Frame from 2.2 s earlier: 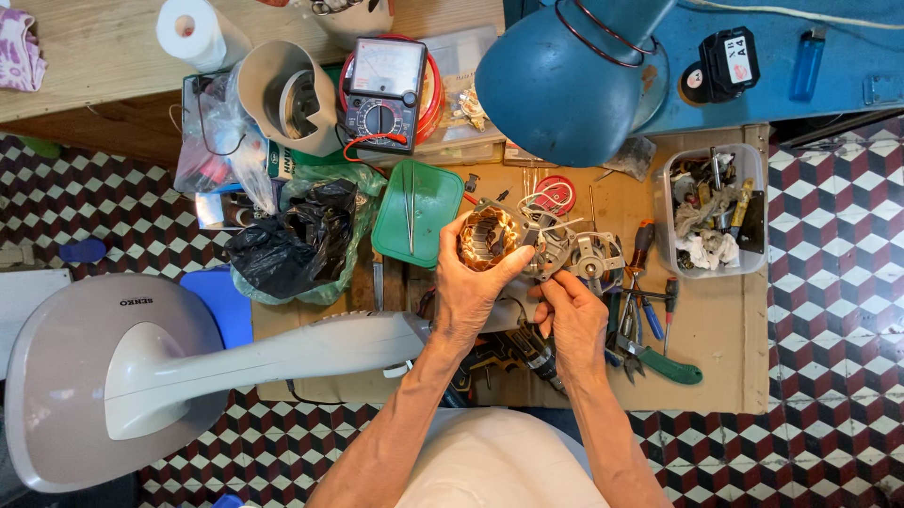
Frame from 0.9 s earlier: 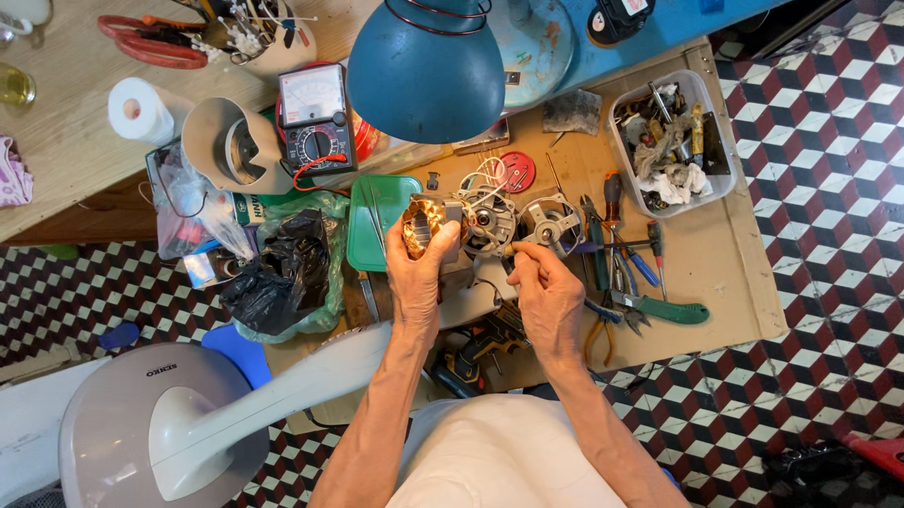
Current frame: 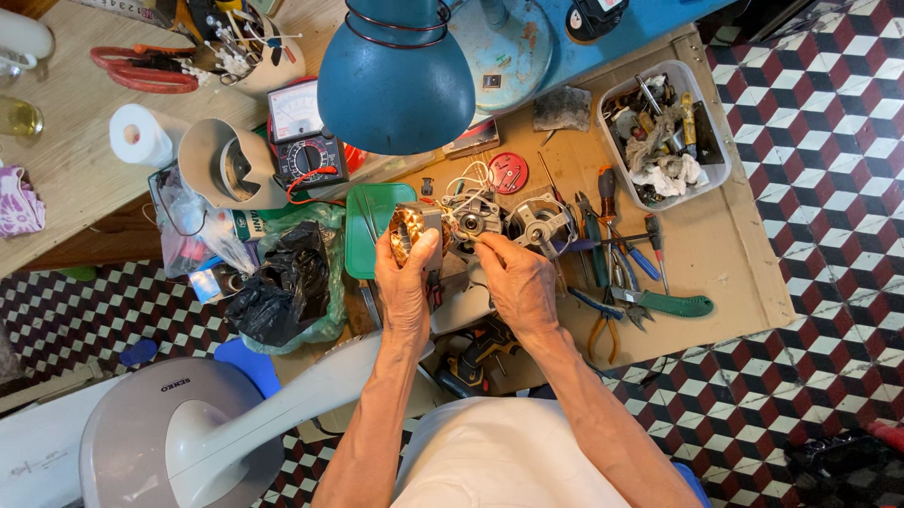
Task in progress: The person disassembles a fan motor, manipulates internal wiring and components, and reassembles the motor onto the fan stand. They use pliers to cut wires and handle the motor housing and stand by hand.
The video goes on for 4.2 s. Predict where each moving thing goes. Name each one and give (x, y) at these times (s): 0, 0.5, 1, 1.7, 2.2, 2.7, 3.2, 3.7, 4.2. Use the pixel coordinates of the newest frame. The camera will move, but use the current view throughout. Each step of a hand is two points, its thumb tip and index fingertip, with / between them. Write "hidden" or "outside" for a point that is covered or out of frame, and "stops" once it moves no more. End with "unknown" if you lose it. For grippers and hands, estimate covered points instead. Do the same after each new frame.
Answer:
copper-wound motor stator: (415, 234) (414, 235) (415, 233) (415, 232) (423, 228) (422, 234) (419, 246) (420, 277) (422, 268)
metal rear motor housing with wires: (473, 222) (471, 221) (473, 222) (473, 221) (480, 221) (477, 225) (467, 225) (454, 233) (458, 228)
left hand: (430, 236)/(411, 216) (427, 235)/(414, 215) (428, 236)/(416, 217) (430, 235)/(416, 217) (446, 231)/(408, 212) (455, 239)/(409, 211) (451, 256)/(402, 229) (435, 291)/(399, 265) (433, 281)/(400, 261)
right hand: (479, 248)/(479, 235) (479, 251)/(479, 237) (480, 249)/(480, 237) (481, 251)/(481, 237) (512, 257)/(507, 245) (490, 252)/(480, 247) (490, 258)/(490, 254) (484, 262)/(482, 248) (484, 259)/(481, 248)

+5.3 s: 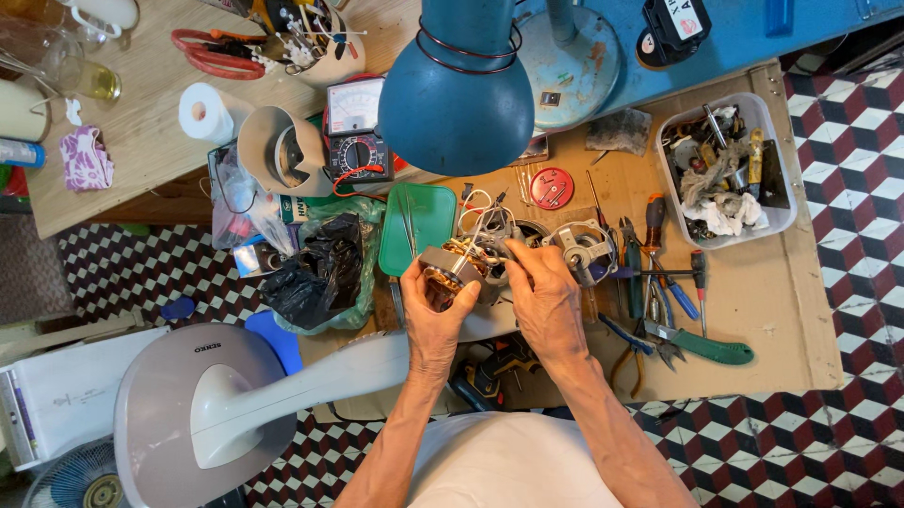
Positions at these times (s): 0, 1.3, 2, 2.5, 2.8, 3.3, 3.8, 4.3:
left hand: (474, 288)/(432, 253) (459, 284)/(444, 240) (480, 264)/(440, 235) (477, 260)/(437, 236) (474, 258)/(434, 238) (476, 256)/(436, 239) stops
right hand: (510, 265)/(511, 238) (512, 258)/(496, 260) (498, 249)/(484, 247) (515, 279)/(518, 266) (514, 279)/(514, 272) (518, 279)/(516, 270) (519, 281)/(518, 271) (524, 285)/(523, 275)

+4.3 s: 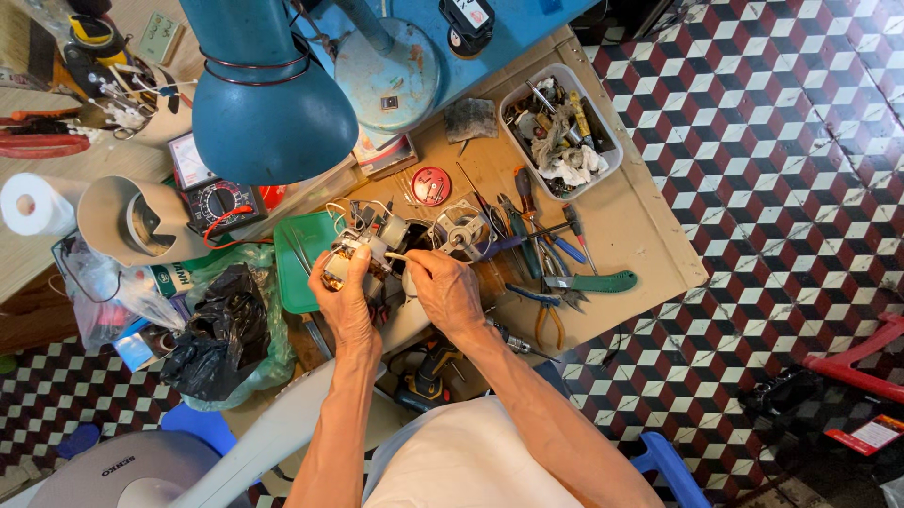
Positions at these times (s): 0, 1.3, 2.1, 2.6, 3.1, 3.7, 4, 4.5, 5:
orange-handled cutting pliers: (545, 250) (545, 250) (537, 214) (532, 194) (532, 323) (505, 292) (504, 298) (502, 310) (499, 325)
right hand: (411, 262)/(409, 254) (402, 258)/(401, 247) (493, 198)/(499, 181) (516, 187)/(527, 181) (533, 286)/(511, 305) (492, 299)/(492, 305) (498, 296)/(501, 302) (491, 291)/(497, 279) (477, 321)/(471, 334)

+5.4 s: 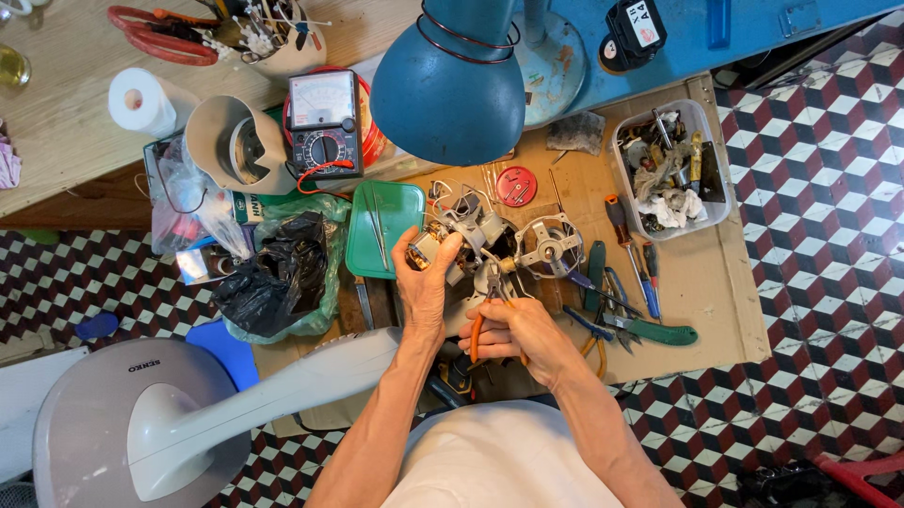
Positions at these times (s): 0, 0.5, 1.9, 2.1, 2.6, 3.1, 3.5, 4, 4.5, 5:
orange-handled cutting pliers: (493, 317) (490, 307) (471, 299) (471, 300) (481, 306) (473, 303) (481, 302) (483, 307) (473, 303) (474, 307)
right hand: (486, 304)/(473, 314) (486, 293)/(473, 308) (479, 277)/(462, 297) (476, 280)/(457, 302) (478, 289)/(465, 304) (479, 282)/(461, 298) (480, 285)/(468, 301) (475, 308)/(475, 320) (469, 298)/(468, 307) (469, 302)/(462, 311)

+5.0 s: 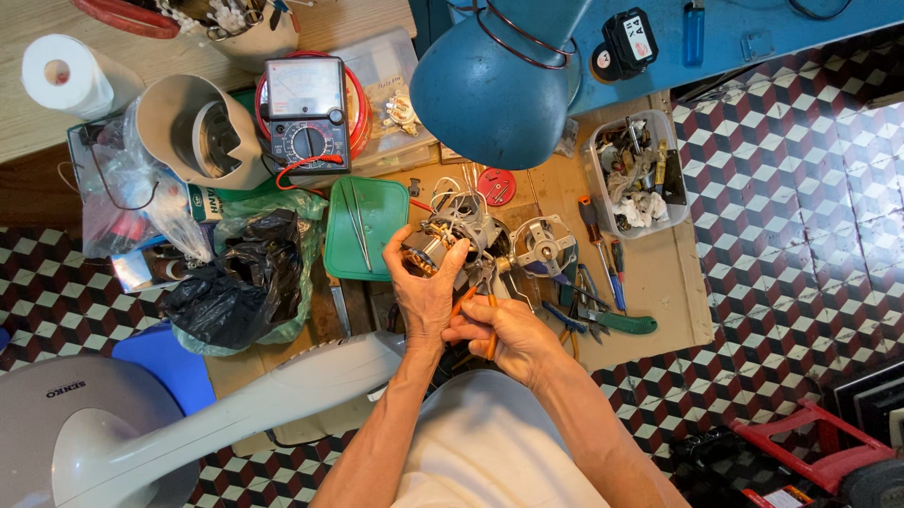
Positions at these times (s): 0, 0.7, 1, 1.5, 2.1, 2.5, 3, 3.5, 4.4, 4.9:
copper-wound motor stator: (431, 250) (429, 250) (428, 250) (428, 252) (432, 253) (437, 251) (439, 252) (435, 252) (394, 255) (421, 264)
metal rear motor housing with wires: (468, 223) (467, 224) (466, 223) (466, 225) (464, 225) (465, 222) (465, 222) (463, 223) (443, 223) (481, 230)
orange-handled cutting pliers: (475, 305) (478, 307) (479, 305) (477, 305) (478, 300) (489, 296) (492, 289) (488, 309) hidden hidden
left hand: (463, 246)/(410, 227) (461, 248)/(411, 230) (461, 247)/(411, 229) (460, 249)/(410, 232) (465, 253)/(409, 230) (470, 255)/(412, 230) (476, 254)/(413, 229) (469, 256)/(409, 230) (418, 255)/(378, 225) (432, 276)/(412, 224)
right hand: (469, 301)/(462, 310) (478, 300)/(463, 300) (480, 293)/(464, 299) (482, 284)/(464, 298) (485, 276)/(468, 295) (490, 271)/(480, 294) (492, 264)/(490, 300) (485, 279)/(487, 316) (540, 238)/(523, 222) (516, 218)/(487, 201)

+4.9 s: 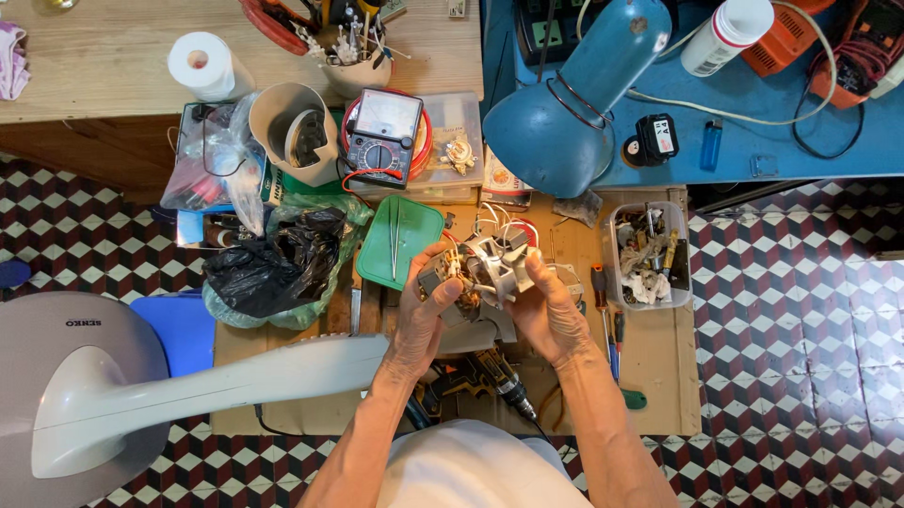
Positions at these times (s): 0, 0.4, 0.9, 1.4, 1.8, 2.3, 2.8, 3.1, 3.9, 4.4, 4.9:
copper-wound motor stator: (445, 279) (470, 283) (463, 293) (466, 314) (484, 318) (510, 351) (523, 362) (519, 368) (495, 380) (498, 399) (477, 395)
metal rear motor housing with wires: (501, 265) (537, 270) (544, 276) (537, 292) (545, 299) (570, 327) (581, 337) (580, 348) (568, 360) (576, 366) (541, 355)
left hand: (454, 287)/(445, 247) (473, 285)/(470, 244) (471, 292)/(466, 245) (468, 311)/(479, 273) (504, 350)/(487, 285) (540, 395)/(511, 312) (548, 407)/(530, 326) (540, 408)/(524, 330) (501, 362)/(516, 339) (490, 366)/(519, 356) (463, 357)/(505, 358)
right hand: (534, 259)/(511, 243) (559, 260)/(547, 247) (570, 254)/(551, 244) (576, 262)/(545, 259) (582, 271)/(560, 274) (612, 295)/(583, 288) (619, 314)/(579, 299) (620, 315)/(587, 306) (611, 323)/(574, 313) (625, 342)/(592, 320) (583, 336)/(553, 318)

